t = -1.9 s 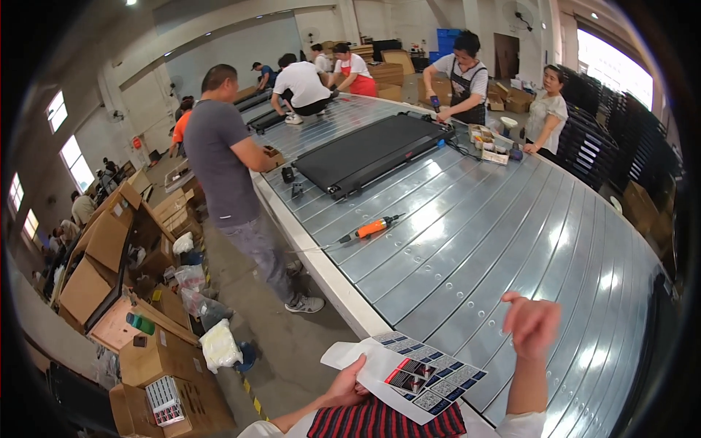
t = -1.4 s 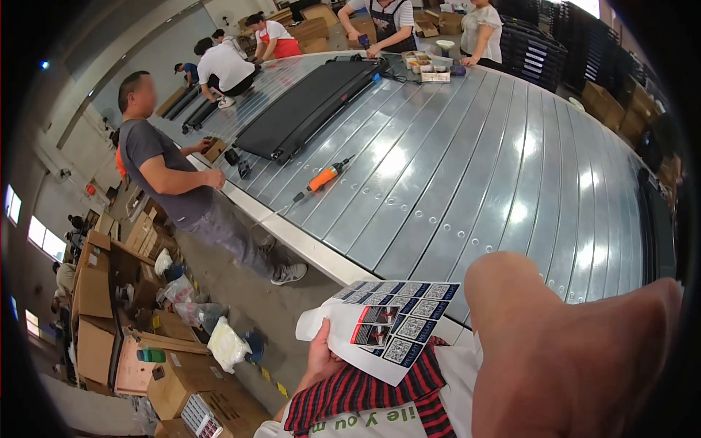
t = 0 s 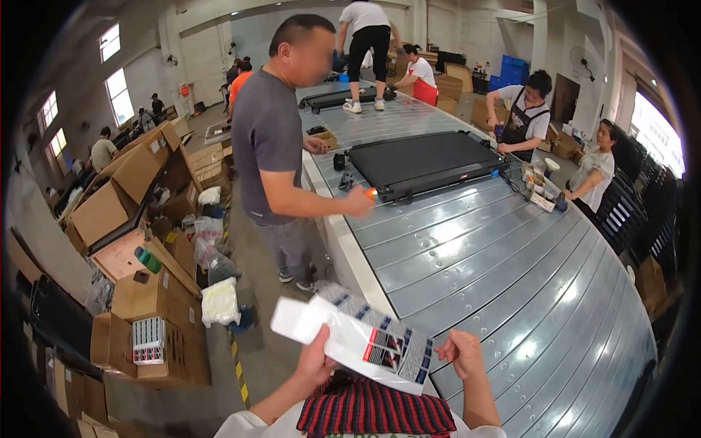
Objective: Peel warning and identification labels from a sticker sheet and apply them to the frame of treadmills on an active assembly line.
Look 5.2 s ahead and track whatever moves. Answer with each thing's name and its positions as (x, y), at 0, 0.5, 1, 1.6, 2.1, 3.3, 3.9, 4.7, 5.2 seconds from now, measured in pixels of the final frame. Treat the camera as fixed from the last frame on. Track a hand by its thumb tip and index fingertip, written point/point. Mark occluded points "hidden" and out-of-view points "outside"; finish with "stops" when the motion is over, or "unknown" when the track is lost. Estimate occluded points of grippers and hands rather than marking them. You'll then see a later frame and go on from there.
label sticker sheets: (359, 335) (363, 344) (321, 402) (223, 427) (225, 422) (250, 407) (220, 412) (183, 383) (157, 339)
left hand: (326, 327)/(334, 325) (350, 353)/(350, 340) (303, 400)/(307, 394) (210, 419)/(210, 415) (209, 417)/(210, 413) (234, 414)/(236, 410) (205, 418)/(205, 413) (97, 377)/(94, 370) (37, 303)/(38, 299)
right hand: (453, 332)/(448, 349) (410, 333)/(418, 305) (327, 390)/(320, 384) (222, 413)/(213, 409) (226, 412)/(218, 408) (257, 411)/(247, 406) (227, 413)/(220, 408) (186, 384)/(185, 382) (160, 335)/(158, 334)

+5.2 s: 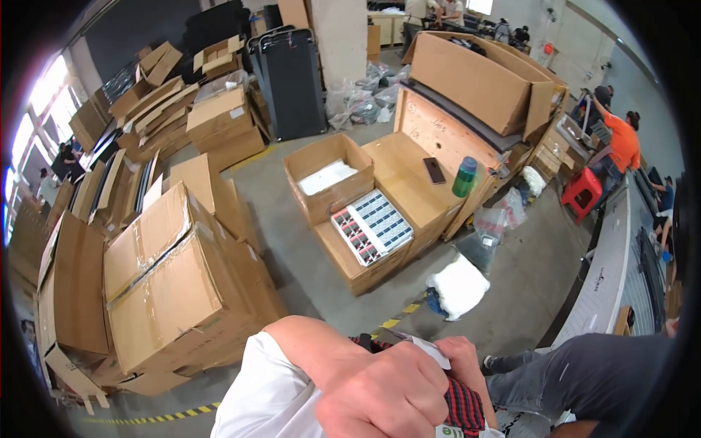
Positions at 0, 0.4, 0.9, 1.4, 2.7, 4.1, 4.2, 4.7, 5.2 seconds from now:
label sticker sheets: (428, 351) (423, 301) (399, 254) (406, 266) (406, 207) (406, 183) (405, 181) (416, 213) (426, 230)
left hand: outside (373, 277)/(385, 280) (317, 168)/(317, 169) (310, 183)/(306, 186) (399, 215)/(402, 221) (399, 192)/(417, 204) (396, 190)/(412, 200) (398, 217)/(409, 232) (402, 223)/(414, 240)
right hand: (437, 357)/(437, 350) (431, 309)/(430, 302) (415, 267)/(415, 260) (408, 271)/(413, 267) (416, 195)/(416, 184) (392, 196)/(392, 188) (396, 192)/(397, 186) (395, 167)/(397, 164) (354, 140)/(353, 137)

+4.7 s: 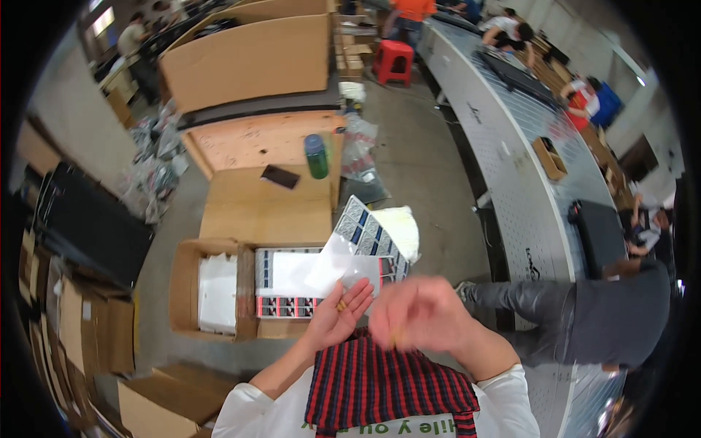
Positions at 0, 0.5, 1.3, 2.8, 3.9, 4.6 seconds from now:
label sticker sheets: (350, 263) (377, 268) hidden (390, 261) (490, 318) (564, 377)
left hand: (340, 285)/(365, 285) (353, 287)/(380, 289) unknown
right hand: (397, 339)/(392, 330) outside outside (522, 306)/(511, 299) (519, 333)/(520, 329) (567, 407)/(570, 408)

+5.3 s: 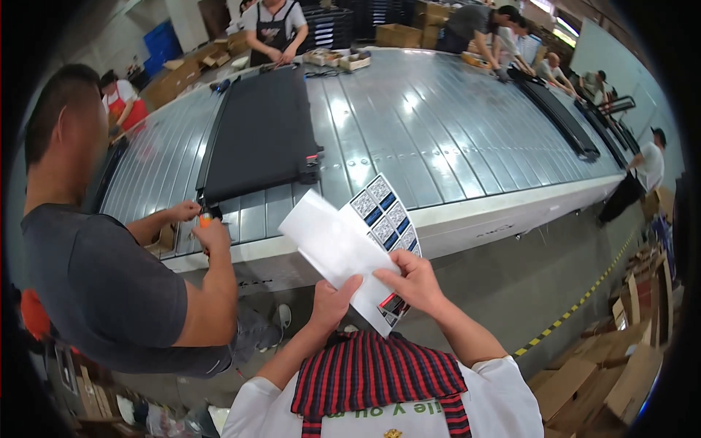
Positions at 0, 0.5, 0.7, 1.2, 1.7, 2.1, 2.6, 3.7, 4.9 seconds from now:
label sticker sheets: (354, 247) (337, 194) (343, 172) (354, 136) (311, 131) (331, 127) (321, 130) (323, 200) (317, 191)
red and black warning label: hidden hidden hidden hidden (342, 144) (329, 126) hidden (320, 150) (322, 152)
left hand: (360, 279)/(360, 271) (353, 216)/(354, 214) (361, 193)/(362, 192) (371, 151)/(372, 162) (322, 143)/(325, 150) (334, 154)/(336, 158) (321, 167)/(319, 170) (305, 195)/(302, 195) (302, 183)/(301, 181)
right hand: (382, 275)/(385, 271) (380, 204)/(385, 199) (378, 201)/(379, 197) (379, 160)/(378, 161) (354, 148)/(351, 153) (336, 146)/(333, 140) (323, 149)/(317, 144) (327, 152)/(328, 154) (328, 155)/(329, 157)

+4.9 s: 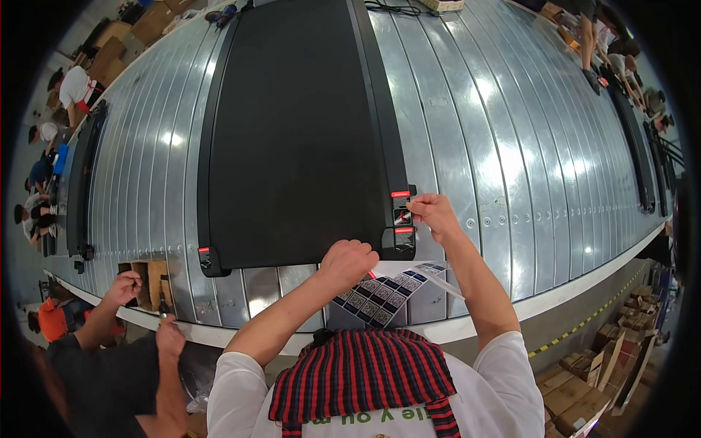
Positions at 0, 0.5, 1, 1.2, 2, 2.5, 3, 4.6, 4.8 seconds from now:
label sticker sheets: (389, 291) (386, 291) (387, 281) (389, 281) (389, 280) (323, 259) (268, 277) (217, 341) (222, 359)
left hand: (366, 265)/(365, 264) (361, 265)/(360, 264) (381, 245)/(388, 237) (384, 240)/(395, 225) (383, 239)/(393, 224) (283, 268)/(292, 252) (247, 300)/(250, 270) (197, 336)/(195, 309) (188, 343)/(189, 312)
right hand: (407, 204)/(409, 204) (410, 203)/(411, 203) (412, 202)/(413, 203) (412, 202)/(414, 204) (401, 193)/(425, 178) (390, 242)/(381, 226) (337, 272)/(333, 268) (224, 328)/(216, 285) (217, 346)/(214, 324)

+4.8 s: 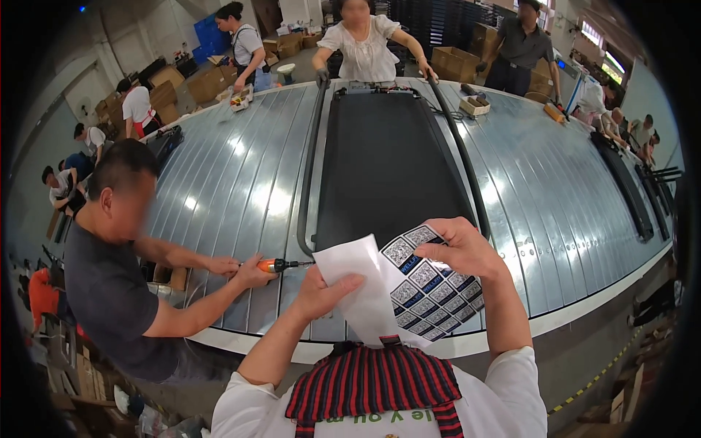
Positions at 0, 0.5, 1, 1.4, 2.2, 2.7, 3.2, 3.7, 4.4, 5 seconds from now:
label sticker sheets: (396, 285) (364, 293) (359, 311) (352, 318) (339, 318) (334, 267) (312, 268) (257, 278) (234, 297) (236, 294)
small QR code label: hidden hidden hidden hidden hidden (306, 283) (343, 245) (370, 217) (373, 227) (374, 276)
black U-shaped treadmill handlebar: (396, 232) (396, 232) (396, 232) (396, 232) (396, 232) (396, 232) (396, 232) (395, 231) (398, 254) (404, 295)
left hand: (359, 281)/(360, 262) (356, 303)/(369, 287) (347, 318)/(362, 302) (340, 321)/(356, 302) (324, 317)/(338, 302) (314, 274)/(321, 262) (298, 284)/(310, 277) (226, 286)/(226, 276) (202, 305)/(198, 297) (205, 295)/(203, 285)
right hand: (419, 252)/(414, 243) (384, 274)/(384, 264) (366, 301)/(367, 288) (361, 296)/(359, 293) (349, 277)/(349, 280) (304, 302)/(300, 288) (294, 294)/(288, 288) (384, 253)/(378, 220) (384, 268)/(382, 231) (386, 310)/(382, 278)

